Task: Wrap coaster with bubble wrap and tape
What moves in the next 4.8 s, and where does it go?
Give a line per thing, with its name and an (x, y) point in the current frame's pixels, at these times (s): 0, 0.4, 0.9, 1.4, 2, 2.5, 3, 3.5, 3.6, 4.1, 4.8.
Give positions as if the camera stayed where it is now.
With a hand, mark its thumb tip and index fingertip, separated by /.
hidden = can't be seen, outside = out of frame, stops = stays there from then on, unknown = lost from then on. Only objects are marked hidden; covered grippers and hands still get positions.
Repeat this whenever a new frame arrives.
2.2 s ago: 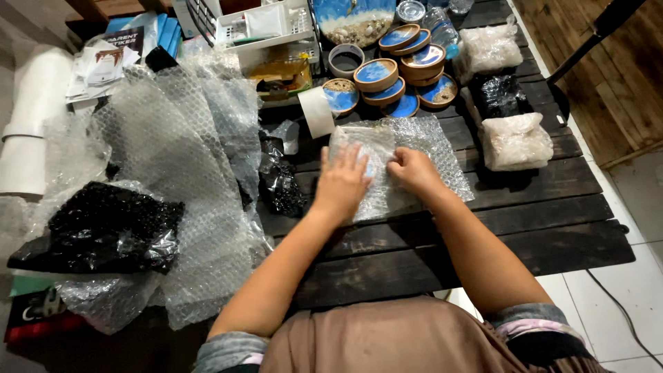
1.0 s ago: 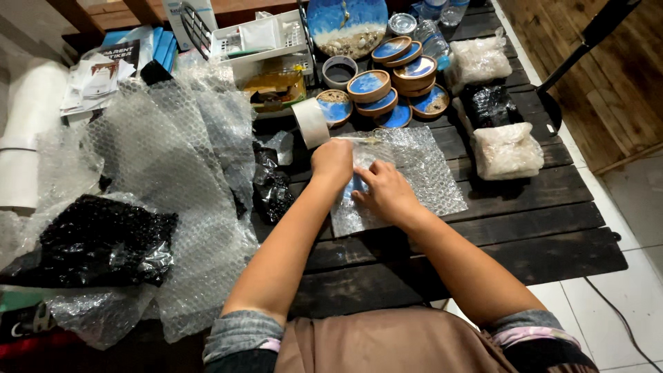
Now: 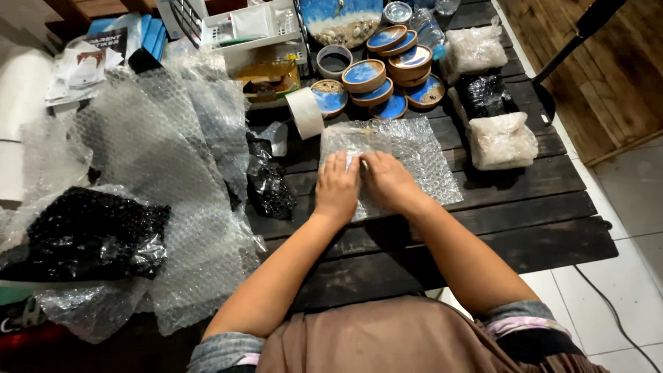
round wooden coaster with blue top: (355, 171) (356, 170) (353, 170) (362, 171) (365, 174) (349, 174) (347, 176) (360, 192) (366, 200) (356, 207) (358, 207)
small clear bubble wrap sheet: (388, 168) (389, 169) (392, 168) (387, 157) (369, 168) (353, 171) (356, 174) (361, 186) (363, 194) (354, 200) (358, 208)
left hand: (358, 172)/(356, 157) (356, 169)/(357, 157) (337, 169)/(323, 164) (352, 156)/(358, 162) (354, 167)/(350, 155) (344, 164)/(342, 155) (347, 170)/(336, 155) (291, 163)/(325, 153) (266, 161)/(323, 161) (319, 190)/(298, 150) (337, 203)/(334, 197)
right hand: (365, 175)/(361, 159) (369, 173)/(366, 160) (364, 179)/(366, 169) (354, 169)/(361, 160) (373, 174)/(365, 152) (359, 173)/(368, 150) (380, 149)/(379, 147) (371, 191)/(362, 158) (371, 195)/(355, 160) (363, 208)/(345, 178) (366, 192)/(367, 185)

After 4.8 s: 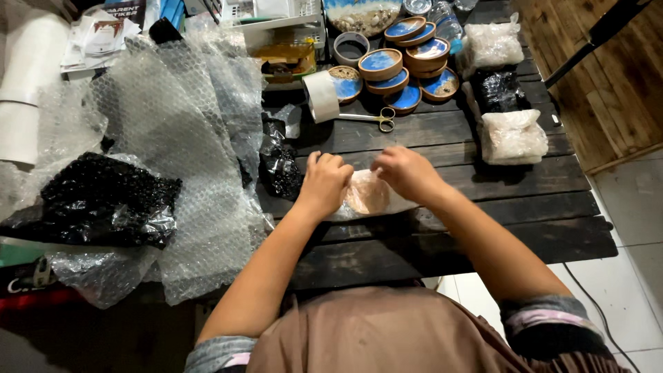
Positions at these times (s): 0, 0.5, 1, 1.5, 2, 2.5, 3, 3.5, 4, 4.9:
round wooden coaster with blue top: (367, 193) (372, 195) (369, 194) (365, 194) (365, 194) (366, 195) (368, 194) (369, 193) (370, 194) (356, 162)
small clear bubble wrap sheet: (367, 194) (370, 192) (369, 193) (365, 194) (365, 194) (369, 193) (369, 194) (368, 192) (368, 193) (358, 159)
left hand: (346, 188)/(344, 182) (359, 200)/(371, 174) (367, 207)/(363, 198) (368, 207)/(362, 201) (371, 214)/(364, 197) (372, 214)/(365, 198) (371, 214)/(366, 195) (373, 211)/(367, 195) (376, 216)/(366, 195) (355, 184)/(347, 154)
right hand: (376, 179)/(377, 171) (381, 190)/(384, 190) (396, 196)/(393, 196) (339, 92)/(344, 94) (338, 96)/(342, 100) (335, 90)/(335, 96) (326, 79)/(331, 79) (312, 72)/(315, 71) (369, 164)/(372, 164) (360, 147)/(366, 147)

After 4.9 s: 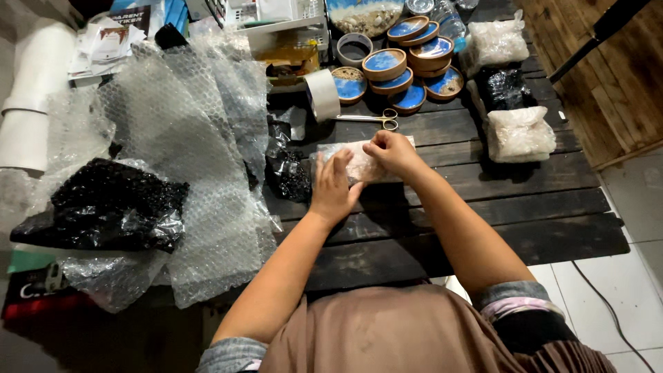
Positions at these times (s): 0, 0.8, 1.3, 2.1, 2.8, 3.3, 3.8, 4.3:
round wooden coaster with blue top: (362, 164) (364, 161) (365, 159) (362, 163) (367, 169) (364, 180) stops
small clear bubble wrap sheet: (364, 162) (365, 158) (365, 157) (364, 162) (367, 170) (364, 181) (365, 192) (369, 193)
left hand: (361, 186)/(352, 157) (362, 184)/(359, 157) (363, 185)/(361, 159) (349, 178)/(342, 154) (359, 148)/(351, 141) (362, 157)/(353, 154) (359, 166)/(355, 154) (350, 179)/(349, 175)
right hand: (365, 149)/(371, 149) (365, 151)/(379, 152) (367, 156)/(377, 145) (374, 158)/(380, 142) (375, 146)/(372, 145) (366, 160)/(366, 153) (373, 165)/(366, 155) (380, 146)/(370, 161)

